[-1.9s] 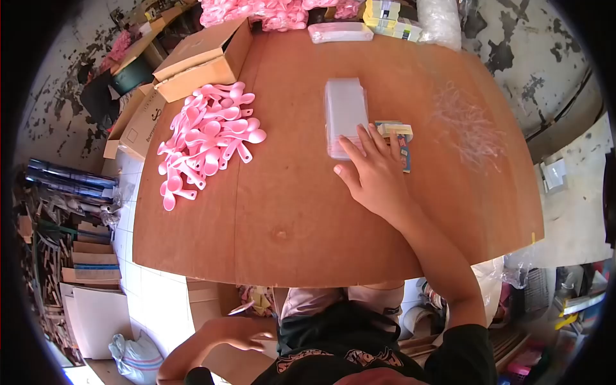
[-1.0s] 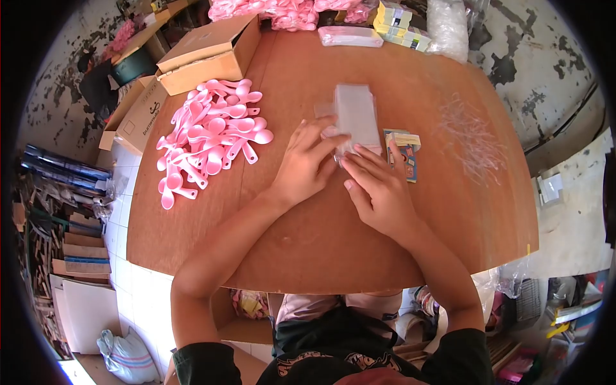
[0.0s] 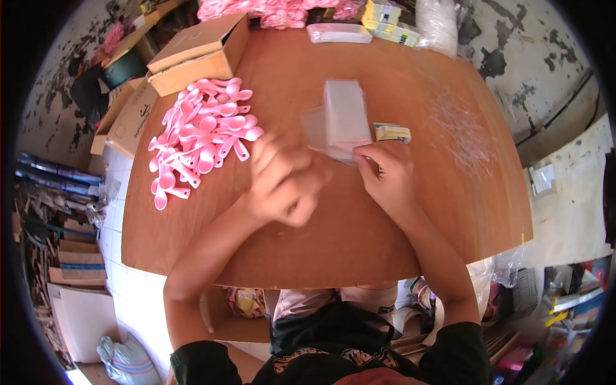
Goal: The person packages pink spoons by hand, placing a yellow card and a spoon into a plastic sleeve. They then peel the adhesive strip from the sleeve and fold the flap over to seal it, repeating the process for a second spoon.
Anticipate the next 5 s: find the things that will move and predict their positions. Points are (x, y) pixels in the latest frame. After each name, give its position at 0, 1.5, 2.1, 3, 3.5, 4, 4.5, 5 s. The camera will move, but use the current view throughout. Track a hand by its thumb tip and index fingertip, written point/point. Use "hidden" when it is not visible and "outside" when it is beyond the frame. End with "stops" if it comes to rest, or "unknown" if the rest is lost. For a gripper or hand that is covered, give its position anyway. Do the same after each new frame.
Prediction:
clear plastic sleeve: (325, 137) hidden (333, 161) (330, 178) stops
yellow-backed printed card: (395, 154) (395, 154) (395, 154) (395, 154) (395, 154) (395, 154) (394, 149) (381, 138)

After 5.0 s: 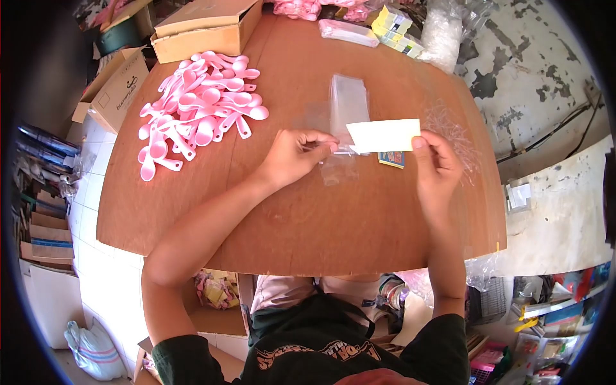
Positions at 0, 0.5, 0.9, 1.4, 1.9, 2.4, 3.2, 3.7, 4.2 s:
clear plastic sleeve: (339, 164) (333, 169) (350, 171) (347, 170) (317, 174) (318, 174) (327, 178) (321, 186) (324, 191)
yellow-backed printed card: (385, 136) (361, 157) (348, 177) (336, 175) (306, 191) (304, 194) (316, 197) (318, 197) (320, 200)
pink plastic spoon: hidden hidden (244, 100) (244, 100) (244, 100) (283, 94) (314, 89) (368, 146) (375, 146)
left hand: (331, 146)/(334, 144) (343, 164)/(343, 159) (351, 172)/(361, 159) (353, 183)/(365, 157) (326, 180)/(335, 169) (326, 186)/(336, 176) (338, 187)/(341, 175) (343, 182)/(349, 165) (343, 193)/(350, 171)
right hand: (416, 140)/(415, 135) (388, 152)/(386, 147) (365, 186)/(364, 174) (360, 185)/(355, 173) (262, 102)/(260, 95) (299, 106)/(302, 94) (326, 96)/(317, 83) (380, 134)/(390, 112) (390, 137)/(404, 118)

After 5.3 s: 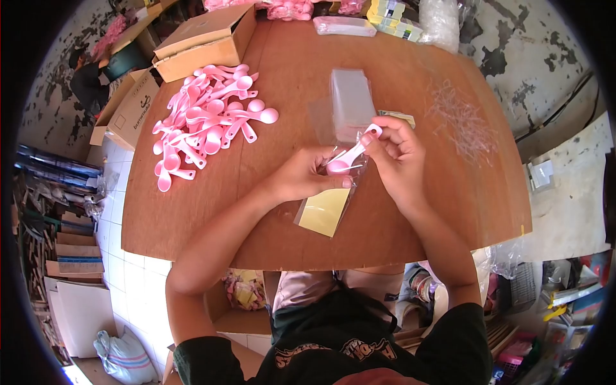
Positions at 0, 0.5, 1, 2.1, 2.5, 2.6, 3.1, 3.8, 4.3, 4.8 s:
clear plastic sleeve: (330, 193) (329, 195) (330, 204) (338, 177) (340, 179) (341, 180) (352, 100) (350, 156) (347, 177) (345, 183)
yellow-backed printed card: (323, 211) (324, 212) (326, 224) (337, 195) (341, 197) (342, 199) (342, 192) (343, 182) (346, 194) (344, 195)
pink plastic spoon: (353, 151) (339, 170) (342, 184) (344, 157) (347, 158) (349, 160) (354, 98) (354, 150) (353, 163) (351, 163)
left hand: (351, 182)/(353, 168) (337, 153)/(346, 166) (336, 169)/(345, 164) (323, 139)/(333, 130) (325, 143)/(333, 129) (325, 145)/(332, 127) (318, 153)/(291, 100) (349, 180)/(349, 143) (329, 151)/(336, 148) (323, 152)/(332, 146)
right hand: (370, 135)/(377, 121) (351, 150)/(357, 142) (353, 157)/(356, 151) (443, 114)/(441, 111) (423, 108)/(420, 96) (383, 123)/(380, 110) (377, 81)/(374, 75) (363, 142)/(359, 143) (363, 152)/(355, 147) (368, 154)/(359, 152)

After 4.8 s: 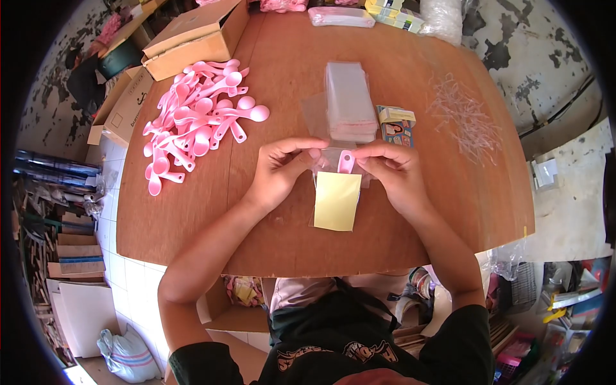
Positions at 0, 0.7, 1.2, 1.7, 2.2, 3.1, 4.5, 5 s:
clear plastic sleeve: (338, 188) (331, 191) (328, 189) (330, 183) (334, 177) (334, 171) hidden hidden
yellow-backed printed card: (337, 201) (329, 201) (326, 198) (329, 194) (331, 189) (330, 184) hidden hidden
pink plastic spoon: (345, 166) (341, 168) (338, 165) (341, 160) (345, 153) (343, 136) hidden hidden
clear plastic sleeve: (317, 117) (317, 117) (317, 117) (317, 117) (317, 117) (317, 117) (317, 117) (324, 145)
left hand: (315, 154)/(324, 147) (307, 157)/(321, 156) (317, 155)/(319, 148) (322, 155)/(321, 131) (325, 161)/(321, 130) (318, 162)/(313, 127) (151, 299)/(141, 301) (298, 188)/(329, 156)
right hand: (363, 156)/(354, 154) (362, 166)/(352, 164) (351, 171)/(348, 162) (353, 168)/(352, 157) (349, 171)/(359, 130) (368, 157)/(375, 129) (339, 192)/(341, 157) (342, 194)/(336, 164)

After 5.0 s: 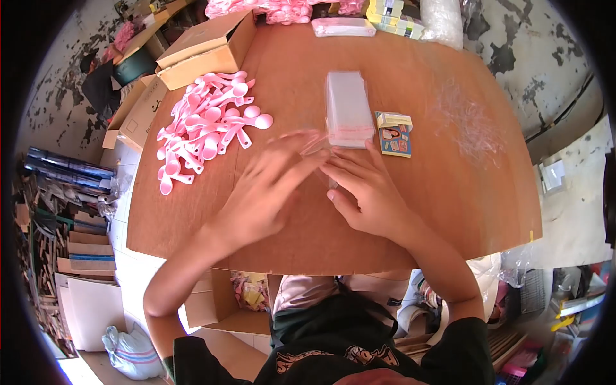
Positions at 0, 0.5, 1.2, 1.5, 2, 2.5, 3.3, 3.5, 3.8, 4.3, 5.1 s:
clear plastic sleeve: (320, 149) (328, 138) (310, 131) (318, 132) (329, 153) (321, 159) (330, 189) (324, 180) (299, 165) (329, 183) (316, 157)
yellow-backed printed card: (395, 140) (391, 137) (392, 140) (392, 127) (372, 131) (348, 152) (311, 157) (302, 158) (289, 161) (301, 170) (319, 184)
left hand: (289, 187)/(315, 156) (326, 150)/(326, 142) (313, 134)/(321, 135) (319, 137)/(324, 138) (331, 160)/(336, 154) (333, 165)/(330, 164) (326, 177)/(335, 163) (327, 185)/(343, 172) (332, 192)/(353, 181) (324, 170)/(339, 153) (324, 149)/(330, 148)
right hand: (333, 193)/(327, 165) (394, 144)/(390, 131) (393, 146)/(396, 143) (403, 124)/(406, 123) (395, 130)/(388, 120) (368, 149)/(371, 142) (342, 182)/(337, 173) (344, 186)/(337, 173) (342, 190)/(329, 156) (339, 188)/(327, 168) (347, 149)/(348, 130)

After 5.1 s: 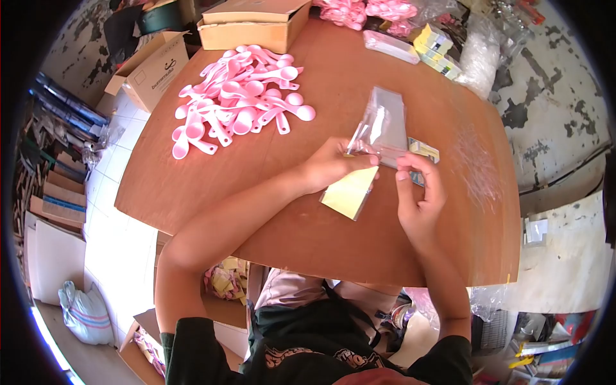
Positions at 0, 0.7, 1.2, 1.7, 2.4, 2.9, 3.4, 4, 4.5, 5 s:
clear plastic sleeve: (360, 166) (354, 170) (355, 174) (366, 182) (366, 197) (363, 202) (357, 208) (350, 218) stops
yellow-backed printed card: (350, 191) (342, 194) (347, 190) (351, 202) (351, 211) (349, 215) (346, 217) (335, 225) stops
pink plastic spoon: (294, 109) (319, 115) (349, 125) (436, 157) (416, 169) (399, 179) (393, 183) (369, 203) stops
left hand: (377, 161)/(378, 162) (369, 155)/(373, 144) (374, 160)/(380, 148) (382, 183)/(381, 179) (385, 195)/(387, 184) (384, 201)/(382, 194) (387, 175)/(381, 189) (387, 178)/(390, 180) (382, 181)/(390, 165) (388, 186)/(394, 179)
right hand: (404, 169)/(411, 153) (278, 101)/(274, 96) (350, 114)/(357, 69) (452, 155)/(467, 138) (429, 171)/(450, 149) (416, 173)/(429, 154) (417, 171)/(422, 161) (392, 185)/(390, 181) (397, 180)/(400, 174) (401, 178)/(404, 174)

